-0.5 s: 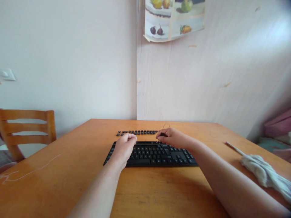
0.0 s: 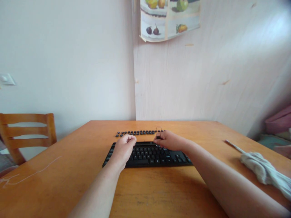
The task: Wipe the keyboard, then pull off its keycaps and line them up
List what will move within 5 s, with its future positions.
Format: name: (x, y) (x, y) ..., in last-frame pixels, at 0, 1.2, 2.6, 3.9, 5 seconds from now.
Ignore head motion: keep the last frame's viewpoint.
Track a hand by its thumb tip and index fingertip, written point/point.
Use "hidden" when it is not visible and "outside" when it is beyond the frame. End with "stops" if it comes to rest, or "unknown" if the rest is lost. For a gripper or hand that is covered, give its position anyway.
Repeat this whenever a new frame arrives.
wire keycap puller with black handle: (159, 137) (161, 134) (155, 134) (152, 144) (162, 129)
small black keycap: hidden hidden (147, 143) (144, 143) (159, 132)
left hand: (137, 139)/(136, 140) (142, 142)/(141, 144) (149, 143)/(148, 141) (147, 145)/(144, 139) (138, 139)/(138, 138)
right hand: (156, 143)/(157, 146) (157, 138)/(160, 141) (147, 136)/(150, 139) (148, 143)/(145, 140) (161, 134)/(161, 133)

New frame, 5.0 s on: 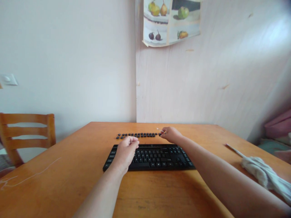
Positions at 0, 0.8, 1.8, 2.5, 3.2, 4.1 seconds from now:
wire keycap puller with black handle: (163, 132) (160, 133) (160, 133) (160, 133) (169, 135) (171, 138)
left hand: (140, 142)/(139, 141) (140, 143)/(140, 143) (140, 143)/(140, 144) (141, 143)/(140, 144) (142, 144)/(142, 145) (144, 145)/(143, 147)
right hand: (162, 137)/(162, 136) (159, 137)/(159, 136) (160, 137)/(159, 136) (159, 136)/(159, 136) (166, 126)/(166, 136) (166, 144)/(168, 145)

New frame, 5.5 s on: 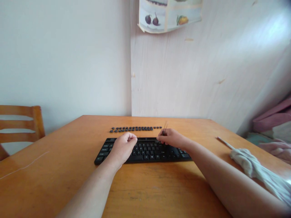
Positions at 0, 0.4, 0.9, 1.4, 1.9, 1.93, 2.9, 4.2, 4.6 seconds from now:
wire keycap puller with black handle: (163, 134) (166, 135) (166, 132) (162, 130) (155, 140) (155, 140) (154, 141) (161, 128) (161, 128)
wide black keycap: hidden hidden (162, 141) (151, 138) (145, 144) (145, 143) (144, 141) (157, 130) (157, 130)
left hand: (137, 139)/(137, 141) (137, 139)/(137, 140) (137, 141)/(137, 141) (142, 140)/(142, 140) (145, 143)/(144, 142) (145, 144)/(144, 142) (143, 142)/(143, 142) (134, 134)/(134, 136) (135, 134)/(135, 137)
right hand: (157, 139)/(160, 141) (161, 143)/(161, 141) (161, 138)/(162, 139) (154, 135)/(155, 136) (149, 143)/(146, 144) (149, 143)/(146, 145) (151, 146)/(146, 140) (160, 131)/(160, 131) (161, 131)/(160, 129)

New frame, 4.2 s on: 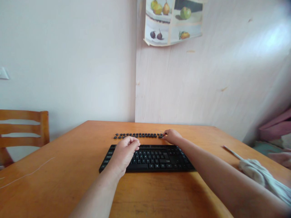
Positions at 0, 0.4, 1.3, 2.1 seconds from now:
wire keycap puller with black handle: (165, 134) (165, 135) (163, 135) (180, 126)
right hand: (164, 138)/(164, 137) (164, 138)/(164, 136) (163, 138)/(161, 138) (174, 126)/(175, 131)

